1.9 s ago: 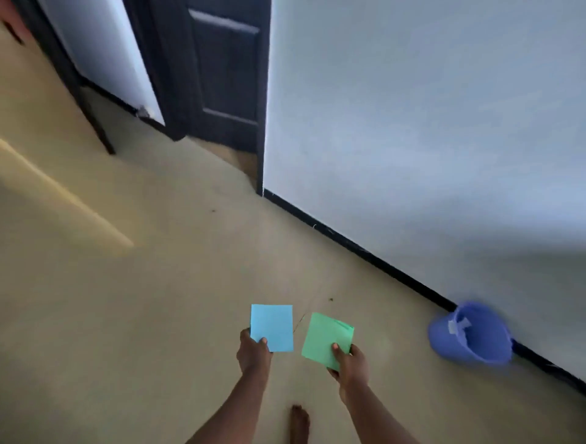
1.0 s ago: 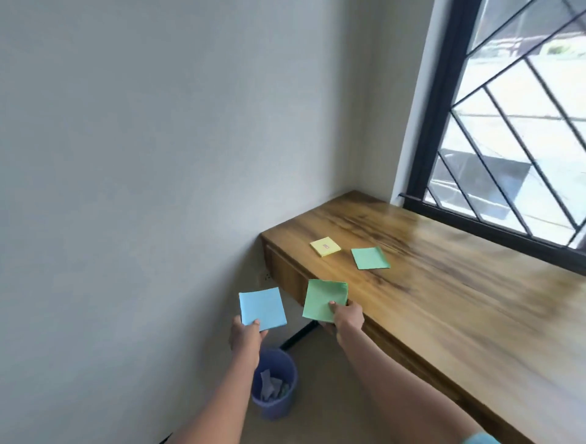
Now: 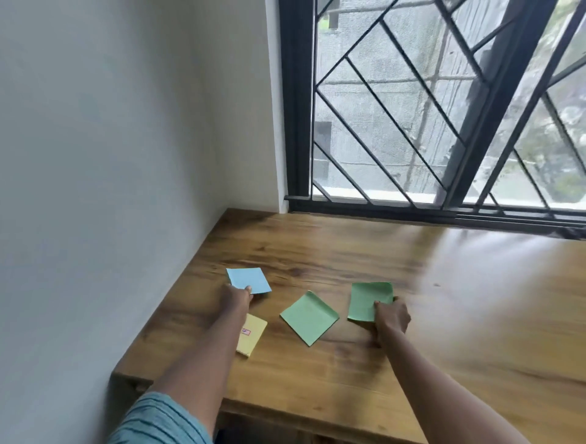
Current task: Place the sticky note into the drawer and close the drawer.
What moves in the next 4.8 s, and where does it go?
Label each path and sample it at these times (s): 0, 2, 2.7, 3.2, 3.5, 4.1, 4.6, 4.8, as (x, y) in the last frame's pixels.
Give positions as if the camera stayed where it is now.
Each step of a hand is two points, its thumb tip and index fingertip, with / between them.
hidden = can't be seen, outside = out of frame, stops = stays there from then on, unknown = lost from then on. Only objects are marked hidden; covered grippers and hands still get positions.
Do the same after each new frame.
wooden desk drawer: (293, 430) (310, 430) outside outside outside outside stops
left hand: (248, 288)/(238, 289) (254, 428)/(274, 415) outside outside outside outside outside outside
right hand: (379, 304)/(388, 305) outside/(357, 433) outside outside outside outside outside outside

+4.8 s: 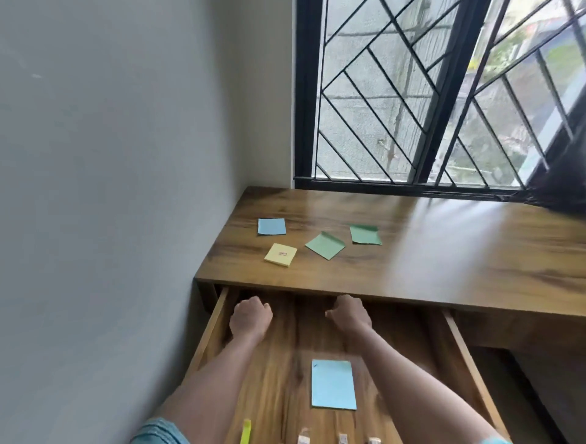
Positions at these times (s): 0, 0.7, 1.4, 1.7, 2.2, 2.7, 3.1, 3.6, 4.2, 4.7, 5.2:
green sticky note: (325, 245) (321, 244) (321, 279) (318, 295) (326, 366) (401, 347) stops
yellow sticky note pad: (281, 255) (283, 251) (275, 265) (261, 286) (252, 366) (324, 335) (337, 325) (338, 329) stops
left hand: (265, 301)/(259, 309) (296, 261)/(268, 252) (290, 276)/(258, 259) (277, 298)/(242, 283) (268, 371)/(230, 371) (339, 341)/(305, 338) (353, 333)/(323, 332) (353, 332)/(317, 326) (322, 299)/(287, 292) (269, 238)/(255, 243) (271, 231)/(260, 231)
right hand: (327, 312)/(334, 314) (318, 249)/(336, 242) (310, 285)/(345, 268) (334, 296)/(335, 293) (339, 371)/(340, 362) (416, 352)/(420, 350) (420, 345)/(425, 338) (418, 350)/(419, 348) (413, 318)/(407, 314) (365, 247)/(377, 248) (347, 240)/(381, 237)

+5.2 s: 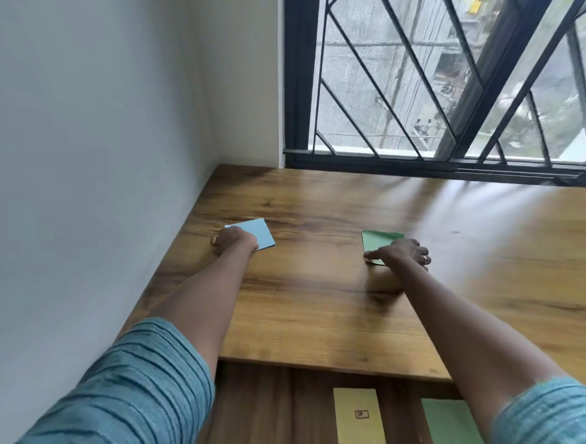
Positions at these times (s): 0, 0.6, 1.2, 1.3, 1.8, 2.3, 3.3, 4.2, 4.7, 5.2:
small blue sticky note: (254, 233) (251, 260) outside outside (224, 400) (244, 391) (249, 396) (249, 396) (249, 396) hidden
green sticky note: (382, 245) (386, 270) outside outside outside outside outside outside stops
wooden desk drawer: (311, 407) (311, 407) (311, 407) (311, 407) (311, 407) (311, 407) (311, 407) hidden hidden (344, 433)
left hand: (250, 244)/(233, 240) (236, 275)/(224, 267) outside outside (214, 415)/(202, 407) (234, 408)/(216, 396) outside/(219, 440) unknown
right hand: (365, 255)/(417, 251) (400, 284)/(409, 280) outside outside outside outside outside unknown

